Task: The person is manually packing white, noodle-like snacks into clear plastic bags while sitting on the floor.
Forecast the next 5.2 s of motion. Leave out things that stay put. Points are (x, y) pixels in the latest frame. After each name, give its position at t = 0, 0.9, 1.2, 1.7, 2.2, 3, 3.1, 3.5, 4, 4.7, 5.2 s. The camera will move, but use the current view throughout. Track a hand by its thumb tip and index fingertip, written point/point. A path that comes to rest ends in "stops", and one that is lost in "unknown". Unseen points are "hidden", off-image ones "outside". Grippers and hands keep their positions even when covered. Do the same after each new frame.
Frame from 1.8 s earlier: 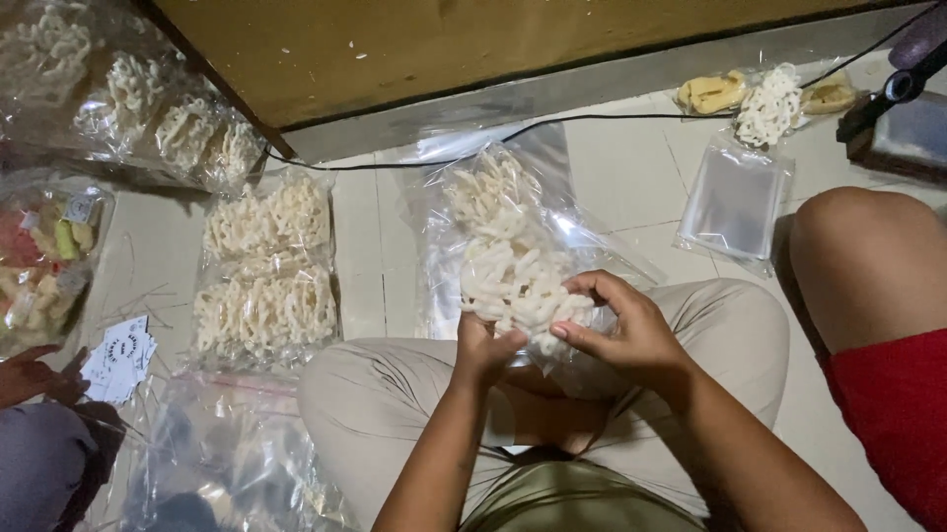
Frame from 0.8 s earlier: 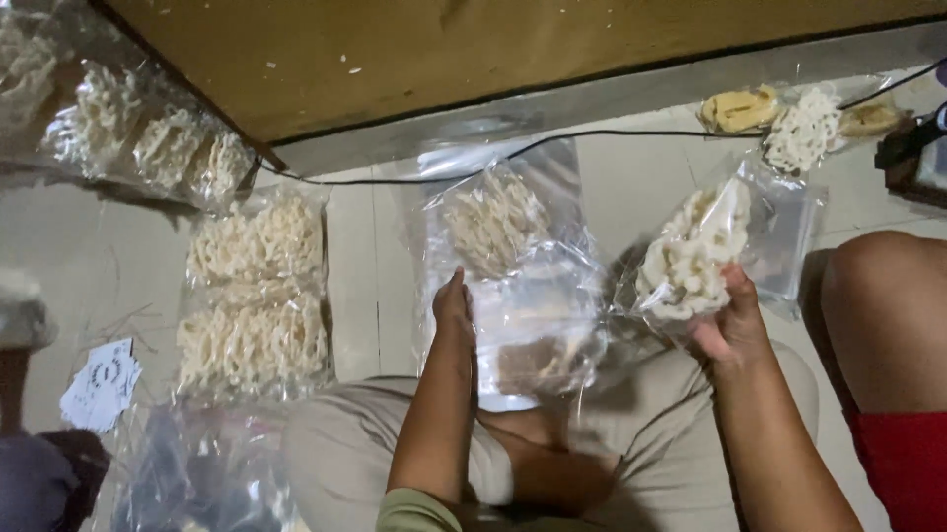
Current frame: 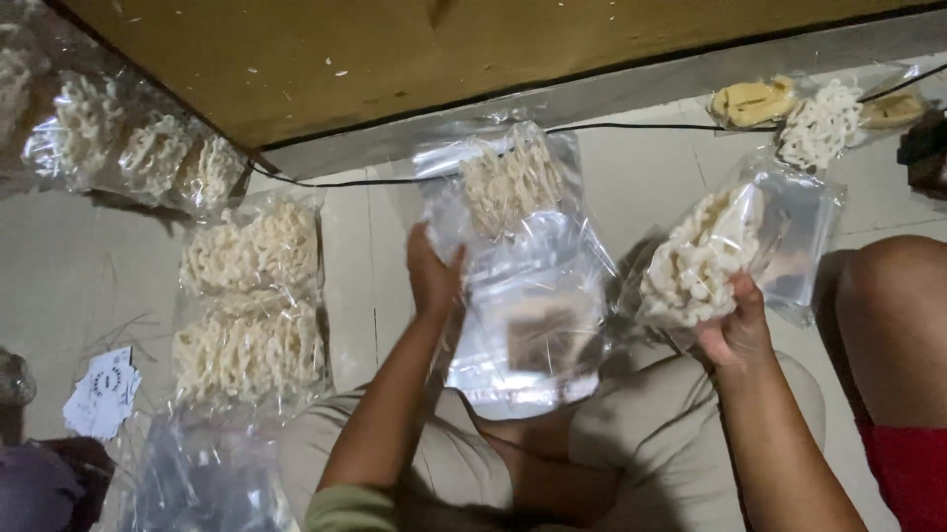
small clear packet of white noodle-like crackers: (701, 263) (720, 247) (574, 372) (581, 329) (574, 320) (556, 310) (557, 310) (556, 304) (549, 308) (530, 303) (521, 294)
large clear plastic bag partly filled with cracker packets: (528, 254) (520, 276) (525, 282) (521, 290) (517, 293) (510, 297) (507, 299) (516, 292) (531, 277) stops
left hand: (461, 253)/(431, 224) (522, 353)/(532, 341) (523, 360)/(532, 348) (511, 351)/(533, 314) (526, 352)/(546, 316) (547, 360)/(551, 346) (531, 359)/(524, 350) (518, 377)/(531, 367) (468, 271)/(461, 276) (439, 255)/(470, 265) (448, 278)/(479, 269)
right hand: (745, 276)/(703, 238) (690, 303)/(750, 251) (599, 403)/(587, 329) (607, 355)/(595, 300) (587, 358)/(580, 295) (555, 345)/(597, 280) (547, 335)/(602, 281) (546, 311)/(601, 284) (539, 332)/(589, 281) (533, 338)/(557, 269) (527, 322)/(542, 258)

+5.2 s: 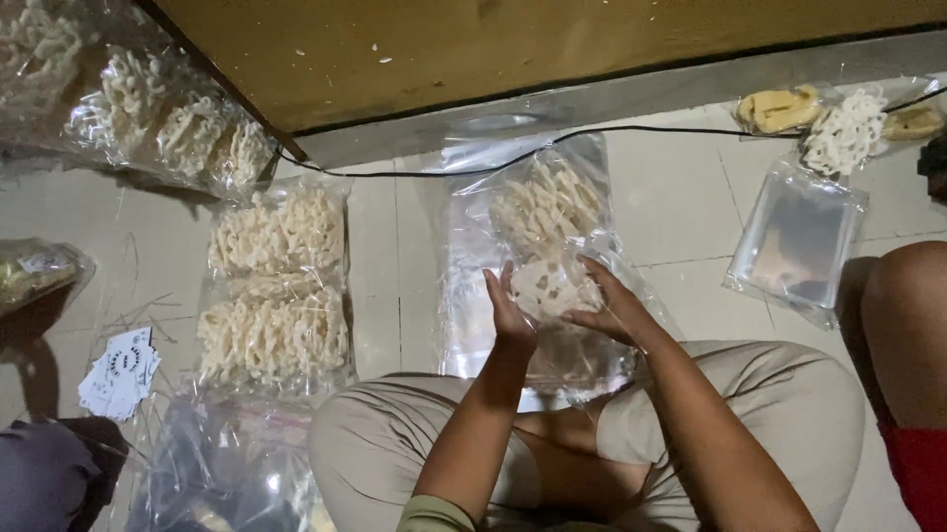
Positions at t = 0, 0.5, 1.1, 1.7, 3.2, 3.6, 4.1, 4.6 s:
small clear packet of white noodle-like crackers: (553, 288) (548, 271) (537, 276) (524, 275) (523, 269) (519, 270) (514, 274) (516, 287)
left hand: (478, 270)/(506, 262) (545, 302)/(510, 284) (537, 305)/(524, 284) (502, 284)/(521, 288) (536, 310)/(523, 288) (477, 254)/(483, 263) (455, 243)/(459, 253) (494, 253)/(448, 265)
right hand: (560, 316)/(575, 252) (546, 302)/(561, 243) (554, 270)/(546, 258) (532, 271)/(536, 248) (530, 296)/(531, 270) (535, 296)/(540, 278) (532, 309)/(536, 282) (518, 319)/(521, 269)

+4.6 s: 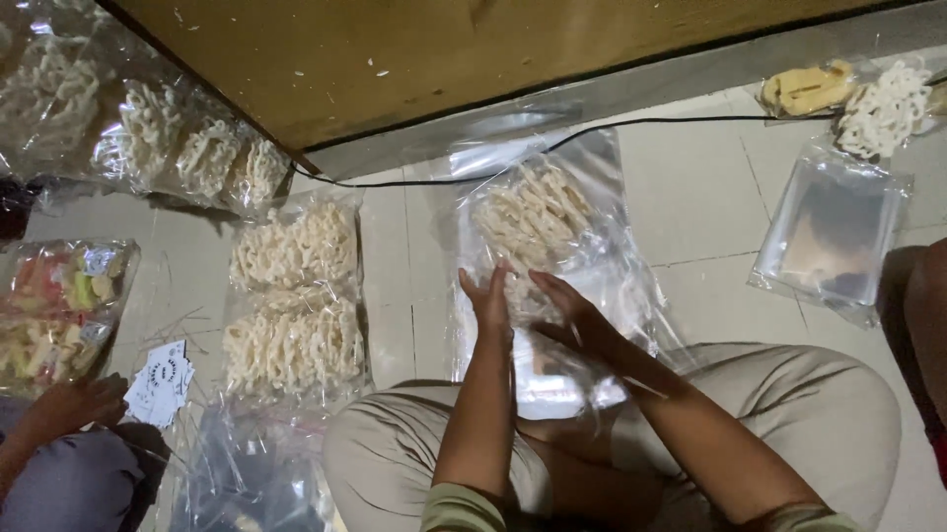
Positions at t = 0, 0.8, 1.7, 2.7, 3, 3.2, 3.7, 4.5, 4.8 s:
small clear packet of white noodle-like crackers: (524, 293) (522, 293) (515, 284) (518, 250) (510, 251) (508, 251) (509, 244) (507, 247) (514, 251)
large clear plastic bag partly filled with cracker packets: (559, 281) (558, 286) (558, 287) (578, 280) stops
left hand: (501, 258)/(458, 271) (509, 262)/(472, 256) (492, 258)/(453, 265) (519, 261)/(481, 267) (527, 264)/(484, 261) (526, 267)/(484, 264) (524, 258)/(476, 255) (535, 259)/(485, 258) (538, 264)/(492, 263)
right hand: (528, 326)/(529, 274) (553, 330)/(533, 259) (529, 354)/(530, 275) (535, 326)/(545, 323) (520, 317)/(522, 310) (518, 307)/(519, 304) (556, 300)/(557, 306) (519, 313)/(527, 315) (526, 307)/(516, 291)

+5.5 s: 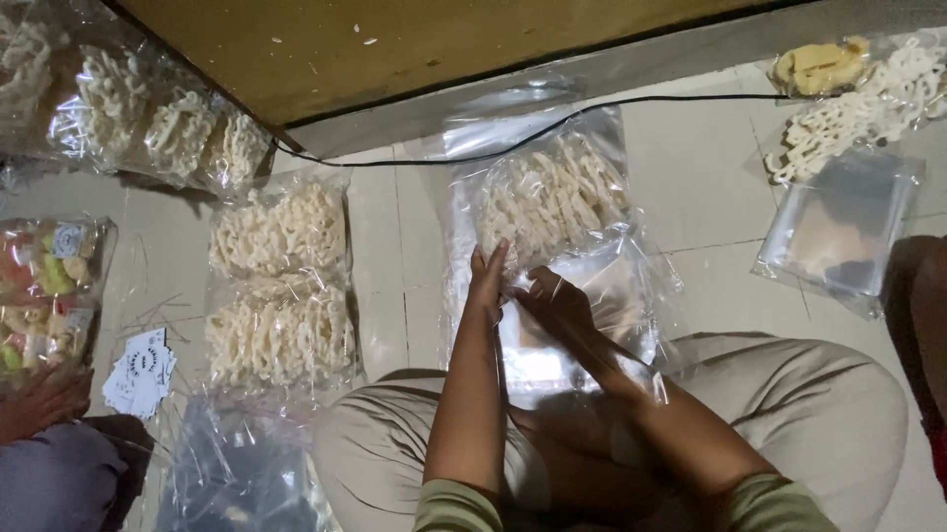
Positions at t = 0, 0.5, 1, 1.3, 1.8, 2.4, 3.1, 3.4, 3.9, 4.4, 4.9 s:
small clear packet of white noodle-like crackers: (503, 225) (504, 220) (505, 229) (499, 218) (496, 218) (499, 215) (500, 219) (500, 215) (501, 208) (497, 211) (495, 200)
left hand: (502, 237)/(478, 248) (504, 233)/(479, 244) (532, 245)/(487, 248) (511, 242)/(479, 246) (516, 236)/(479, 243) (502, 233)/(463, 239) (508, 229)/(465, 233) (510, 225)/(466, 229) (517, 221)/(473, 216) (516, 230)/(466, 208) (517, 223)/(466, 200)
right hand: (515, 292)/(527, 283) (529, 315)/(535, 304) (511, 285)/(512, 281) (522, 292)/(533, 297) (541, 275)/(552, 281) (528, 314)/(516, 308) (501, 299)/(510, 288) (504, 281)/(515, 265) (525, 284)/(523, 284) (523, 280)/(513, 268) (549, 267)/(550, 262)

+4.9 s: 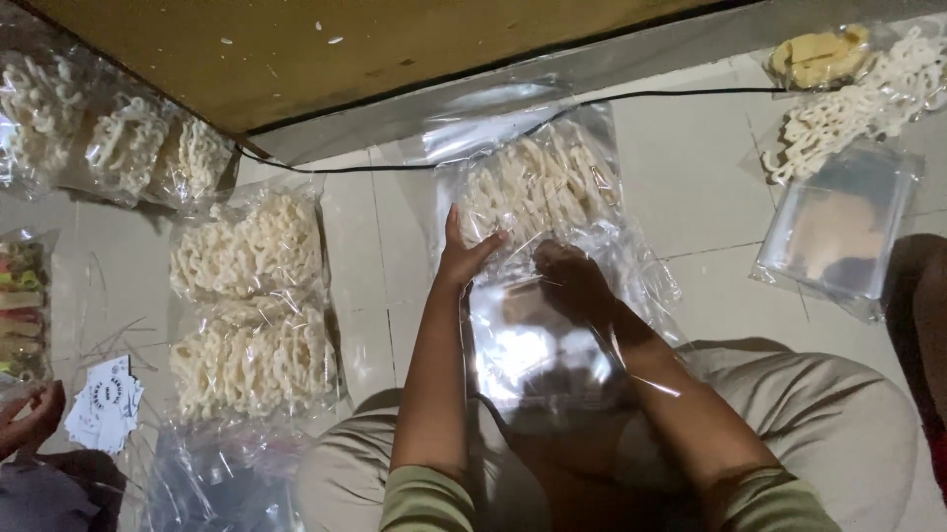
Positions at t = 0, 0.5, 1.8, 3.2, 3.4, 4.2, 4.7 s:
large clear plastic bag partly filled with cracker packets: (556, 254) (554, 257) (530, 260) (530, 260) (530, 260) (531, 265) (528, 273)
small clear packet of white lacy crackers: (818, 134) (818, 134) (792, 124) outside (765, 474) (564, 512) (554, 397)
left hand: (507, 227)/(453, 203) (485, 201)/(442, 197) (503, 399)/(485, 358) (643, 497)/(648, 455) (542, 425)/(538, 401) (512, 342)/(517, 323) (527, 346)/(523, 329)
right hand: (541, 270)/(541, 265) (505, 350)/(494, 319) (769, 181)/(778, 157) (710, 529)/(690, 472) (767, 479)/(816, 440) (572, 511)/(579, 438) (573, 408)/(586, 359)

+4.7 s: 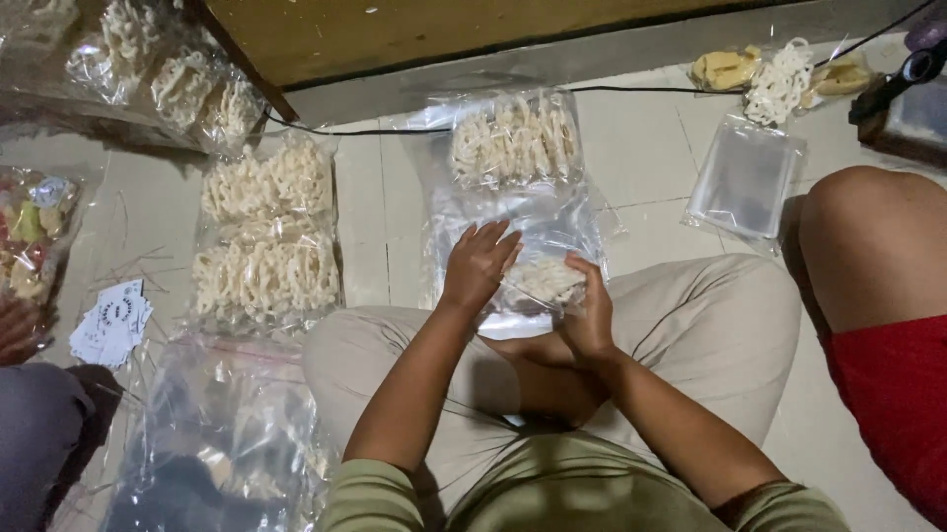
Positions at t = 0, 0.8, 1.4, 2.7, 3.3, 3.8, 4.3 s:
large clear plastic bag partly filled with cracker packets: (519, 210) (528, 214) (529, 203) (522, 210) (524, 209) (523, 217) (521, 231)
small clear packet of white lacy crackers: (542, 282) (530, 271) (524, 232) (511, 238) (502, 232) (497, 219) (497, 222)
left hand: (521, 248)/(518, 235) (513, 244)/(515, 235) (540, 263)/(542, 251) (572, 251)/(571, 239) (581, 270)/(579, 256) (587, 335)/(585, 327) (576, 321)/(555, 293)
right hand: (553, 310)/(566, 262) (562, 255)/(565, 238) (547, 239)/(554, 206) (550, 248)/(552, 230) (526, 231)/(525, 223) (530, 211)/(523, 196) (517, 223)/(515, 205)

